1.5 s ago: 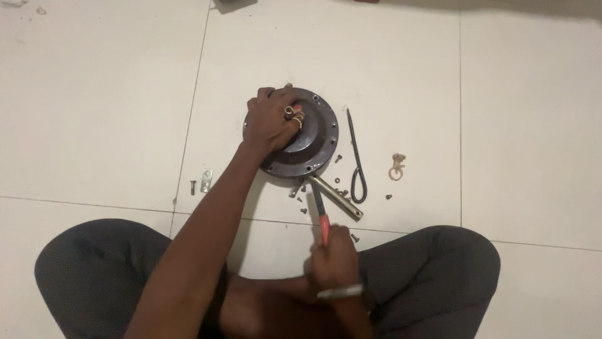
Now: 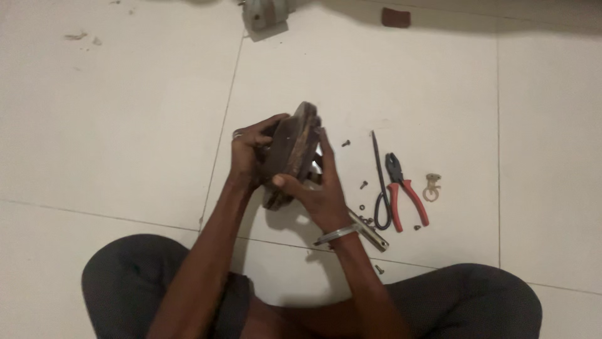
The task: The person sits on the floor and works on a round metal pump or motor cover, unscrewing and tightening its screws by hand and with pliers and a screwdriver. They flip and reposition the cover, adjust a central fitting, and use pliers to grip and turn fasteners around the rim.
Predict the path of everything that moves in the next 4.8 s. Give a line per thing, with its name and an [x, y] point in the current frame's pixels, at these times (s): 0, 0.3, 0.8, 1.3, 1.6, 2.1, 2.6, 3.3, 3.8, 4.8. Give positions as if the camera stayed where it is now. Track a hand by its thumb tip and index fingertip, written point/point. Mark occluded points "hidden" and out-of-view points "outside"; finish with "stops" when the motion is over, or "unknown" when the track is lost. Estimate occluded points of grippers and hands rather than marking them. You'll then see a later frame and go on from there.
round dark metal motor housing: [293, 155] [302, 156] [319, 155] [325, 156] [322, 160] [333, 178] [329, 181] [316, 166] [322, 176] [292, 152]
left hand: [265, 138]/[284, 115] [278, 139]/[296, 120] [296, 137]/[308, 121] [301, 139]/[313, 118] [292, 144]/[316, 125] [306, 157]/[332, 134] [305, 161]/[331, 140] [299, 148]/[328, 140] [299, 160]/[329, 144] [293, 136]/[304, 120]
right hand: [277, 180]/[321, 130] [286, 183]/[331, 125] [303, 191]/[353, 122] [367, 130]/[315, 139] [332, 172]/[327, 136] [382, 136]/[338, 164] [371, 132]/[326, 165] [320, 219]/[388, 134] [309, 174]/[362, 123] [332, 136]/[329, 156]

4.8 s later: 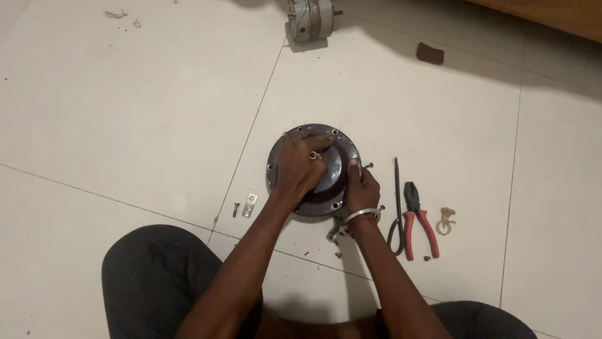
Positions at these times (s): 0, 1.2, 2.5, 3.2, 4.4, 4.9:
black loop-handled screwdriver: [398, 208] [398, 208] [396, 204] [392, 228] [351, 264] [346, 254]
left hand: [319, 156]/[332, 142] [273, 146]/[284, 150] [285, 156]/[273, 143] [325, 169]/[308, 136] stops
right hand: [355, 162]/[346, 179] [299, 195]/[329, 136] [395, 221]/[404, 220] [397, 243]/[392, 244] [350, 283]/[356, 262] [341, 261]/[344, 248]

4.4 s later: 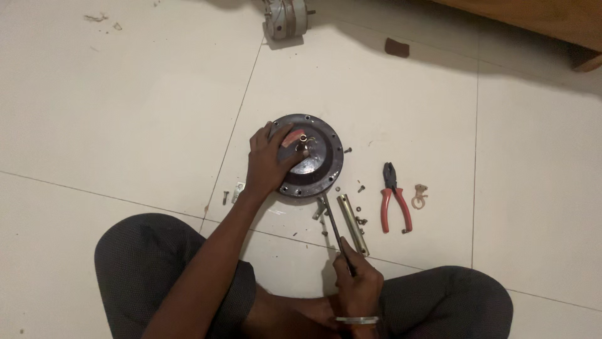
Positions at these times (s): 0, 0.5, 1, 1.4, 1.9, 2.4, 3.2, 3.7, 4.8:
black loop-handled screwdriver: [339, 240] [334, 234] [336, 215] [341, 193] [338, 190] [336, 216] [308, 223] [308, 229] [335, 252]
left hand: [307, 155]/[289, 125] [308, 155]/[287, 123] [310, 151]/[287, 122] [310, 150]/[285, 121] [312, 150]/[286, 122] [308, 147]/[287, 119] [312, 154]/[302, 122] [311, 179]/[294, 116] [313, 177]/[300, 118]
right hand: [339, 259]/[344, 239] [329, 241]/[331, 230] [338, 229]/[337, 219] [355, 205]/[356, 210] [352, 202]/[364, 205] [337, 229]/[338, 214] [312, 241]/[309, 220] [308, 231]/[300, 231] [330, 264]/[327, 274]

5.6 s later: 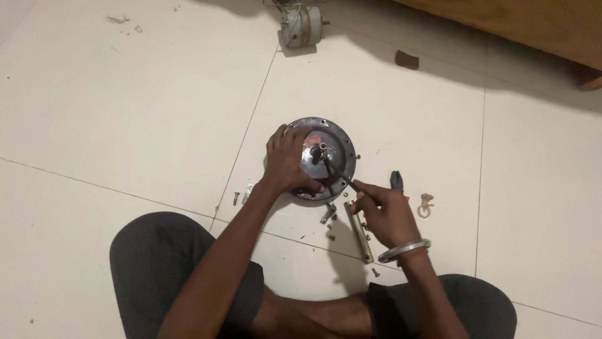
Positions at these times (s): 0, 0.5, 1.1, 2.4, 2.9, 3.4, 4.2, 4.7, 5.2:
black loop-handled screwdriver: [349, 182] [347, 173] [340, 154] [376, 213] [362, 211] [366, 228] hidden hidden hidden
left hand: [319, 190]/[308, 130] [320, 191]/[309, 128] [318, 193]/[312, 131] [320, 191]/[296, 127] [320, 193]/[296, 130] [299, 142]/[279, 124] [291, 132]/[288, 124] [291, 133]/[288, 125] [290, 131]/[280, 120]
right hand: [361, 192]/[351, 178] [358, 183]/[351, 172] [351, 152]/[351, 154] [372, 235]/[381, 212] [365, 234]/[371, 221] [354, 172]/[361, 165] [346, 177]/[349, 171] stops

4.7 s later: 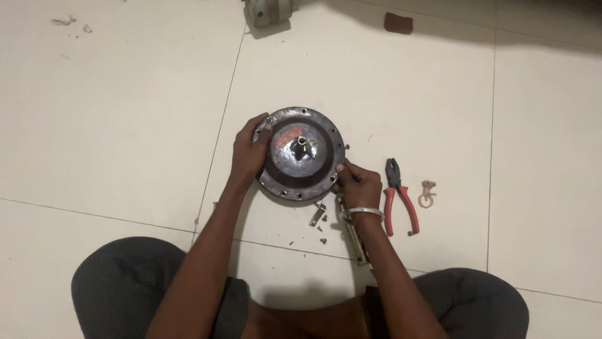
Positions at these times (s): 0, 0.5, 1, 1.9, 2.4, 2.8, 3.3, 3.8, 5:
left hand: [269, 126]/[267, 116] [266, 124]/[256, 112] [283, 158]/[238, 140] [297, 188]/[288, 193] [252, 164]/[270, 178] [252, 169]/[274, 182] [261, 171]/[273, 185] [258, 168]/[272, 186] [257, 175]/[269, 177]
right hand: [338, 165]/[339, 160] [339, 166]/[338, 160] [367, 222]/[371, 212] [343, 221]/[357, 206] [286, 182]/[338, 119] [312, 183]/[345, 150] [290, 185]/[331, 133] [306, 184]/[332, 147] [307, 200]/[338, 152]

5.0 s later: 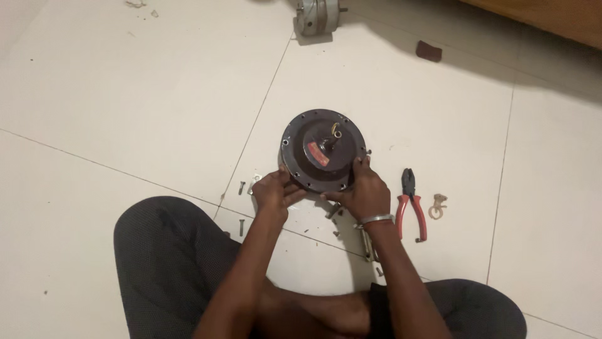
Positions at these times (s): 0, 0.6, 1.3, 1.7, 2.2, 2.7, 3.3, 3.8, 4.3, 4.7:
red-handled pliers: [409, 200] [409, 200] [409, 200] [409, 200] [407, 200] [406, 209] [353, 183] [372, 178] [382, 180] [390, 187]
left hand: [279, 168]/[289, 172] [279, 168]/[285, 169] [295, 145]/[280, 126] [309, 153]/[279, 122] [309, 152]/[288, 123] [321, 144]/[323, 131] [324, 148]/[331, 141] [324, 150]/[335, 136] [327, 147]/[336, 132] [326, 149]/[333, 136]
right hand: [323, 198]/[358, 157] [364, 243]/[369, 235] [392, 247]/[393, 243] [383, 245]/[388, 239] [396, 219]/[426, 210] [393, 210]/[396, 223] [343, 209]/[336, 201] [379, 200]/[368, 195] [374, 183]/[386, 186] [331, 145]/[328, 162]

